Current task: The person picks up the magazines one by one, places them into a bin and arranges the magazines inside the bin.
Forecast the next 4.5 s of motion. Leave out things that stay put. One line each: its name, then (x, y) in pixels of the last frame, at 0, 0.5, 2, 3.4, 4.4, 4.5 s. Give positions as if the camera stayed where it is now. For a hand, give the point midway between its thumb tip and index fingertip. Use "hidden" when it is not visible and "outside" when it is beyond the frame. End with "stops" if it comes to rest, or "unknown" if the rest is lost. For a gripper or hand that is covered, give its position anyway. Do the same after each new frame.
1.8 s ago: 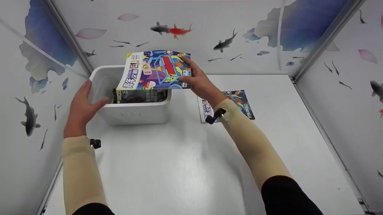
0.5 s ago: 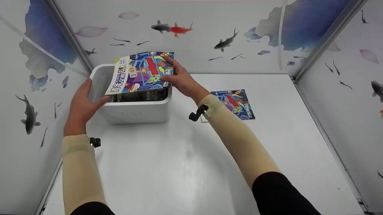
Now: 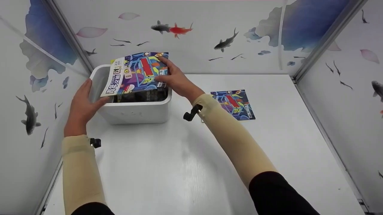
colorful blue and purple magazine: (136, 73) (133, 74) (130, 82) (141, 97) stops
right hand: (160, 68) (155, 68) (145, 72) (201, 85) (248, 104) (249, 104)

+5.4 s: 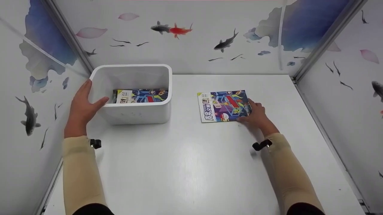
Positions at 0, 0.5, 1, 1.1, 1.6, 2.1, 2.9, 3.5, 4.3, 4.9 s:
colorful blue and purple magazine: (224, 106) (224, 107) (225, 106) (225, 105) (226, 106) (226, 105) (223, 109) (221, 109) (220, 110) (217, 113)
right hand: (245, 109) (245, 110) (246, 109) (246, 109) (249, 108) (249, 105) (252, 103) (244, 108) (241, 113) (241, 115)

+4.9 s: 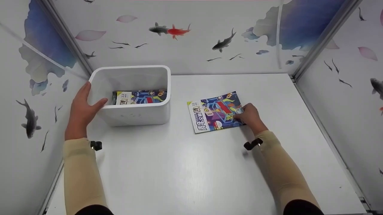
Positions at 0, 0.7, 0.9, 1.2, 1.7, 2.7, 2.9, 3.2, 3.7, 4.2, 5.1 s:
colorful blue and purple magazine: (216, 112) (216, 111) (218, 110) (218, 112) (219, 113) (217, 108) (217, 106) (219, 101) (221, 95) (222, 88) (217, 77)
right hand: (240, 114) (241, 110) (243, 109) (243, 109) (243, 109) (238, 106) (238, 104) (240, 100) (243, 95) (245, 90) (243, 79)

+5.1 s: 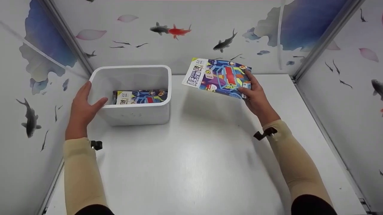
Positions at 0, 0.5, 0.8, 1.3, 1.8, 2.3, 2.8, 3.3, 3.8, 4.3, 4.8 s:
colorful blue and purple magazine: (218, 77) (214, 73) (210, 73) (202, 71) (194, 70) (185, 70) (174, 70) (165, 70) (157, 71) (150, 72) (143, 76)
right hand: (244, 79) (240, 75) (237, 74) (230, 72) (223, 69) (213, 68) (203, 68) (193, 67) (184, 66) (176, 67) (167, 69)

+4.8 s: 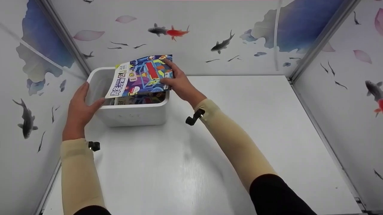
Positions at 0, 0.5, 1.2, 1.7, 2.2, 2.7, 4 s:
colorful blue and purple magazine: (141, 76) (136, 77) (130, 77) (126, 78) (129, 82) (127, 85) (138, 98)
right hand: (165, 70) (160, 70) (153, 71) (151, 71) (148, 74) stops

